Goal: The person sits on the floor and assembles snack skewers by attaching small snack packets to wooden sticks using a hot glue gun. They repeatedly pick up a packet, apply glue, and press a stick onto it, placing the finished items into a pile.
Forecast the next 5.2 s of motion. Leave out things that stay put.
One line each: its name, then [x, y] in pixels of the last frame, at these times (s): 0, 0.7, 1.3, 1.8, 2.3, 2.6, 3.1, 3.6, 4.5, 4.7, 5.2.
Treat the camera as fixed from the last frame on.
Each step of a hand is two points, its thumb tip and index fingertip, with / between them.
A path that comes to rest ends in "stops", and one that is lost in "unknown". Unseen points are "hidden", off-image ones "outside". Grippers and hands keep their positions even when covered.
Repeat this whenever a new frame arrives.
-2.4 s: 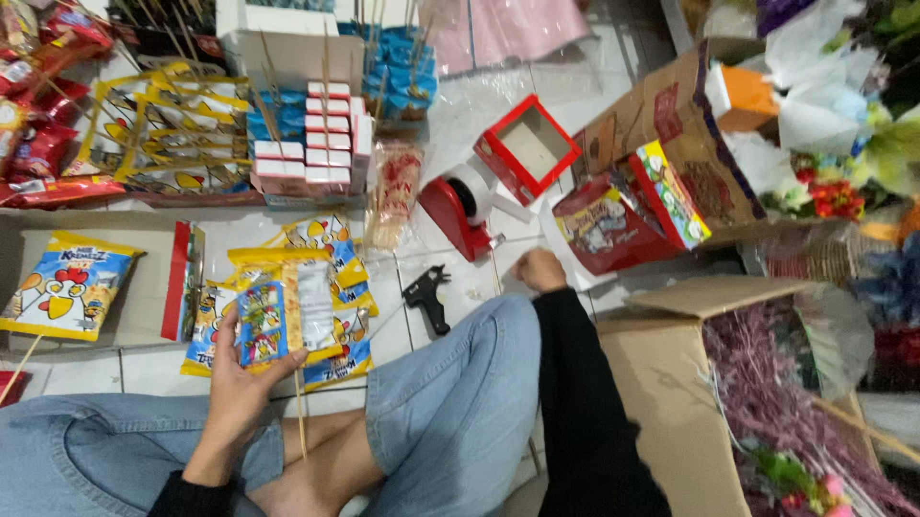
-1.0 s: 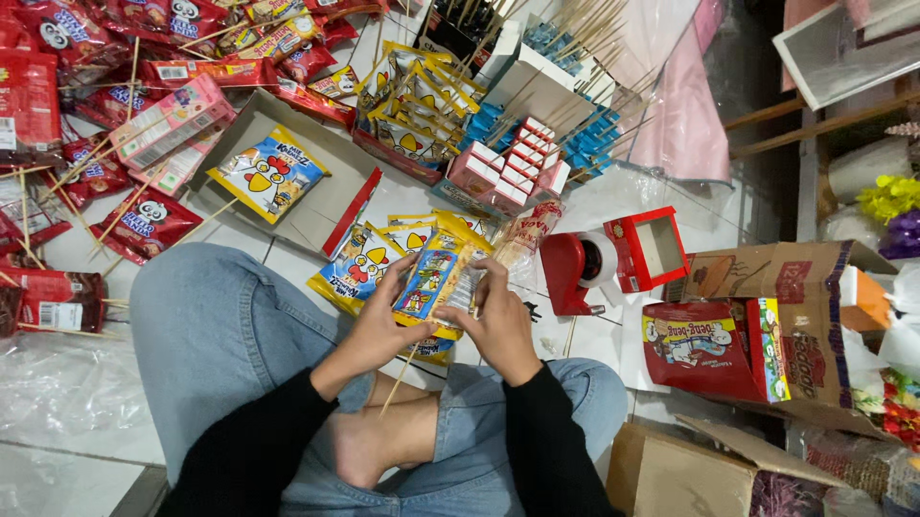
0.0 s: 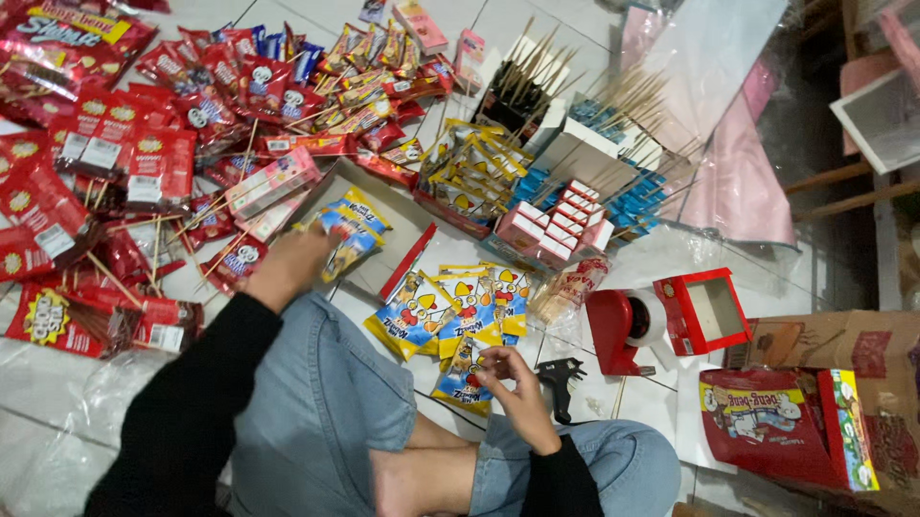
yellow and blue snack packet: [467, 373] [467, 373] [467, 373] [478, 357] [487, 334] [484, 348] [470, 339] [400, 305] [460, 306] [452, 297] [427, 284]
left hand: [308, 261]/[336, 242] [411, 321]/[404, 363] [443, 311]/[436, 293] [476, 324]/[470, 364] [496, 351]/[506, 318] [490, 348]/[505, 334] [482, 339]/[473, 327] [390, 279]/[383, 260] [472, 324]/[453, 307] [460, 314]/[442, 300] [436, 299]/[423, 288]
right hand: [479, 374]/[480, 357] [484, 374]/[485, 357] [511, 364]/[535, 356] [519, 369]/[526, 373] [481, 356]/[504, 335] [488, 353]/[497, 353] [480, 357]/[474, 334] [495, 354]/[494, 353] [466, 361]/[473, 346] [525, 353]/[523, 342] [559, 311]/[559, 319]

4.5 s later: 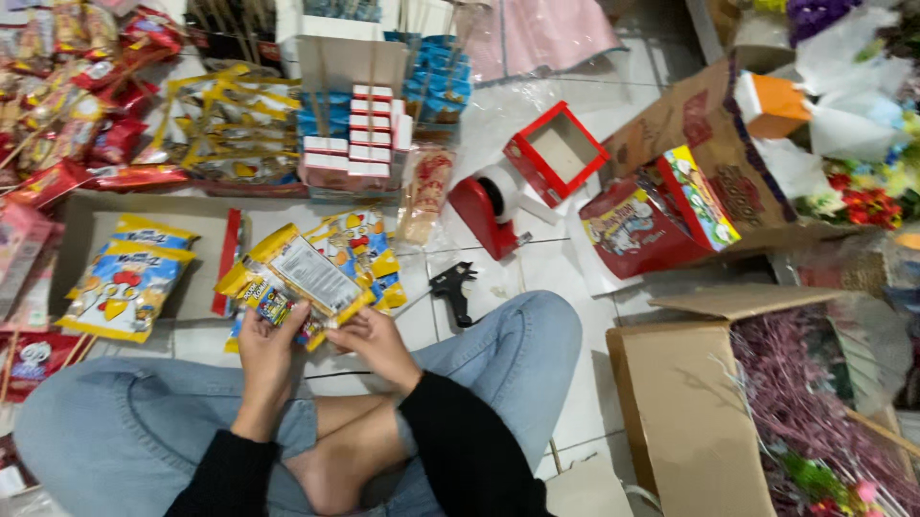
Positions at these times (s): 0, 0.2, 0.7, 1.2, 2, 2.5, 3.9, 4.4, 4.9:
yellow and blue snack packet: [296, 284] [278, 281] [243, 283] [253, 278] [262, 278] [262, 278] [281, 278] [265, 272] [287, 277]
black hot glue gun: [453, 287] [453, 287] [453, 287] [453, 287] [453, 287] [453, 287] [453, 287] [440, 284] [403, 287]
left hand: [305, 299]/[281, 292] [282, 297]/[261, 291] [243, 297]/[229, 292] [267, 307]/[239, 289] [271, 308]/[244, 289] [273, 307]/[244, 288] [303, 319]/[257, 287] [290, 315]/[237, 283] [300, 324]/[248, 281]
right hand: [323, 336]/[331, 315] [404, 288]/[399, 279] [429, 228]/[433, 235] [423, 230]/[429, 237] [424, 240]/[431, 246] [432, 238]/[434, 242] [391, 327]/[420, 307] [457, 300]/[473, 283] [382, 310]/[388, 330]

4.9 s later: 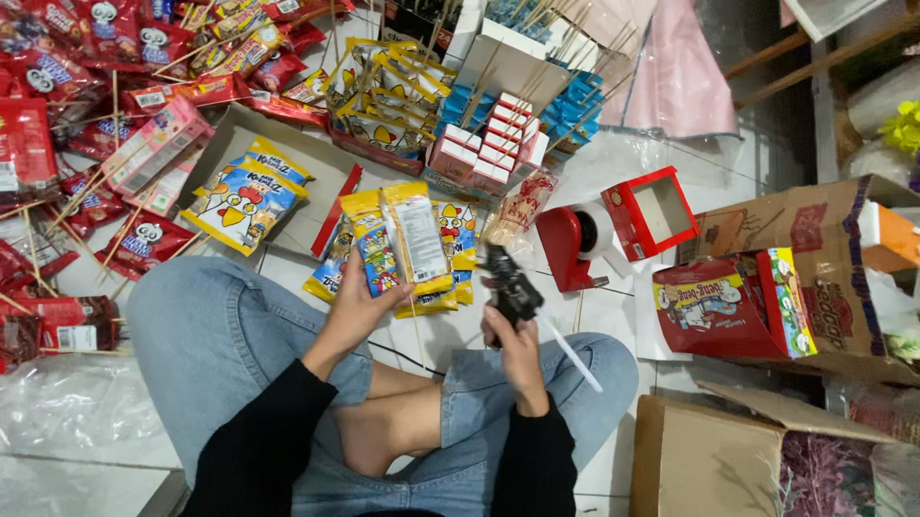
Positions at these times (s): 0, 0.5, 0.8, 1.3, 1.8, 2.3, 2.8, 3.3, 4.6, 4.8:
black hot glue gun: [510, 287] [459, 267] [458, 267] [459, 274] [456, 288] [450, 299] [450, 311] [509, 292] [508, 307] [508, 307]
left hand: [410, 288]/[374, 233] [413, 294]/[392, 241] [416, 296]/[394, 246] [415, 297]/[393, 244] [416, 300]/[394, 246] [415, 306]/[388, 242] [415, 307]/[386, 243] [409, 298]/[373, 241] [400, 275]/[377, 237] [378, 263]/[367, 232]
right hand: [485, 301]/[482, 321] [448, 283]/[454, 322] [445, 283]/[450, 322] [449, 295]/[458, 333] [452, 309]/[447, 327] [445, 313]/[441, 332] [446, 327]/[443, 343] [499, 316]/[521, 301] [422, 340]/[418, 339] [429, 337]/[421, 337]

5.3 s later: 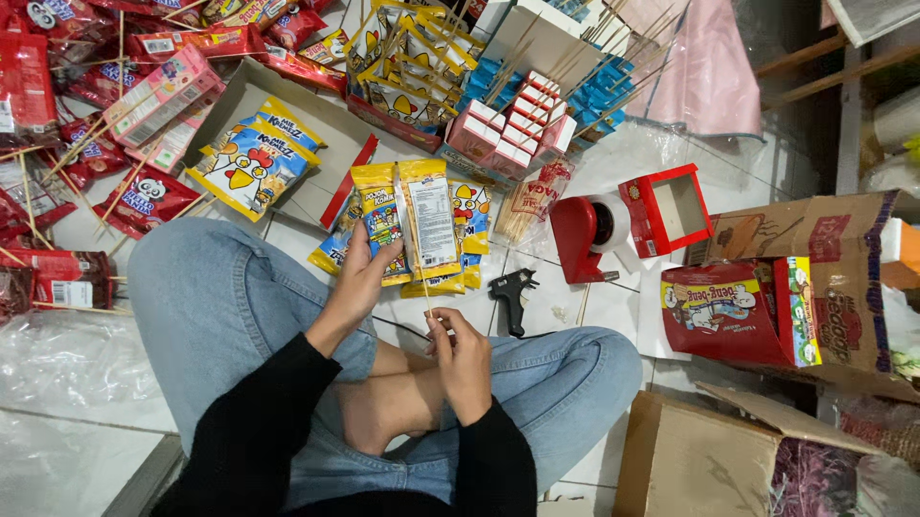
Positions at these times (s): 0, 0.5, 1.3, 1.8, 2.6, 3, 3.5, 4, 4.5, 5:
yellow and blue snack packet: [407, 221] [407, 230] [439, 253] [436, 252] [429, 251] [429, 250] [430, 248] [425, 249] [423, 254] [457, 288]
wooden skewer stick: [423, 277] [410, 287] [425, 315] [427, 310] [424, 307] [427, 308] [430, 304] [428, 304] [424, 309] [436, 339]
left hand: [400, 244]/[391, 213] [419, 253]/[396, 221] [441, 275]/[421, 249] [442, 281]/[418, 244] [437, 281]/[412, 245] [443, 278]/[416, 243] [443, 276]/[416, 245] [438, 277]/[413, 243] [439, 281]/[409, 250] [454, 314]/[433, 268]
right hand: [434, 319]/[429, 316] [418, 334]/[410, 328] [444, 242]/[456, 233] [466, 256]/[503, 234] [694, 295]/[670, 312] [625, 286]/[652, 278] [615, 268]/[619, 266] [612, 285]/[613, 288] [606, 311]/[607, 311] [488, 290]/[489, 283]

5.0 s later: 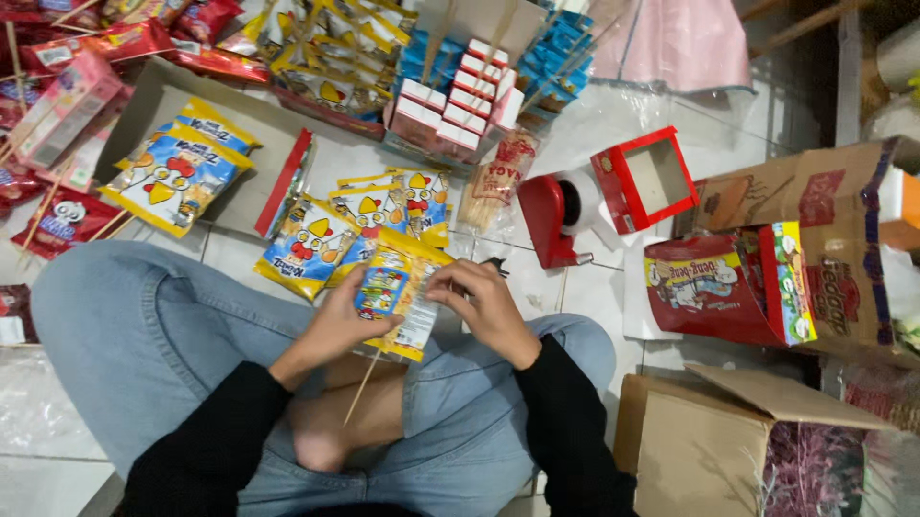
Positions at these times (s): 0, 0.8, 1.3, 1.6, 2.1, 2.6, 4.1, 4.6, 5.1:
yellow and blue snack packet: [400, 293] [406, 304] [398, 259] [396, 260] [399, 261] [384, 261] [318, 272] [248, 259] [105, 125]
wooden skewer stick: [378, 352] [376, 363] [376, 322] [374, 321] [378, 323] [371, 332] [302, 355] hidden hidden
left hand: [401, 321]/[379, 271] [405, 333]/[386, 280] [390, 306]/[367, 249] [386, 306]/[363, 249] [392, 311]/[368, 253] [381, 314]/[353, 255] [364, 316]/[342, 250] [318, 291]/[299, 242] [102, 181]/[114, 117]
right hand: [426, 295]/[428, 287] [436, 317]/[481, 244] [581, 244]/[583, 251] [594, 250]/[592, 256] [583, 268]/[588, 269] [592, 295]/[595, 292] [368, 306]/[415, 264] [397, 294]/[419, 269] [404, 287]/[414, 273]

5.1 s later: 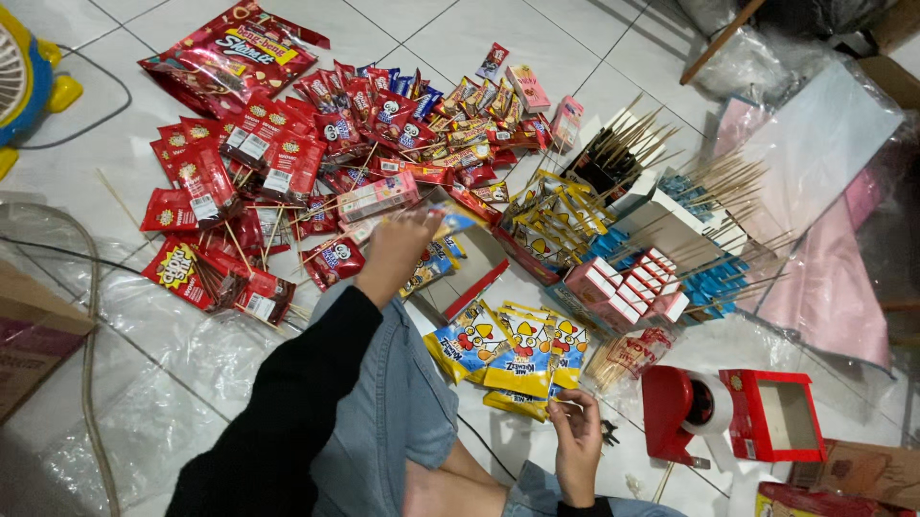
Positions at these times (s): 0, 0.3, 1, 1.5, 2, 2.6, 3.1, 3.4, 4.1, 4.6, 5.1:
yellow and blue snack packet: [446, 223] [422, 249] [429, 247] [431, 240] [422, 249] stops
yellow and blue snack packet: [520, 352] [520, 352] [520, 352] [520, 352] [528, 352] [555, 383] [547, 373] [548, 385] [519, 369] [535, 360] [534, 351]
left hand: [400, 245]/[430, 215] [406, 281]/[426, 247] [442, 304]/[444, 240] [437, 268]/[426, 215] [466, 316]/[455, 292] [525, 400]/[574, 364] [562, 386]/[543, 403] [571, 408]/[524, 410] [519, 338]/[523, 339] [531, 347]/[523, 344] [514, 319]/[507, 325]
right hand: [553, 405]/[564, 396] [547, 403]/[552, 395] [573, 402]/[559, 411] [563, 402]/[558, 413] [533, 380]/[560, 372] [585, 388]/[587, 390] [548, 386]/[572, 373] [554, 386]/[569, 379] [513, 387]/[530, 360] [539, 385]/[535, 367] [562, 385]/[563, 386]

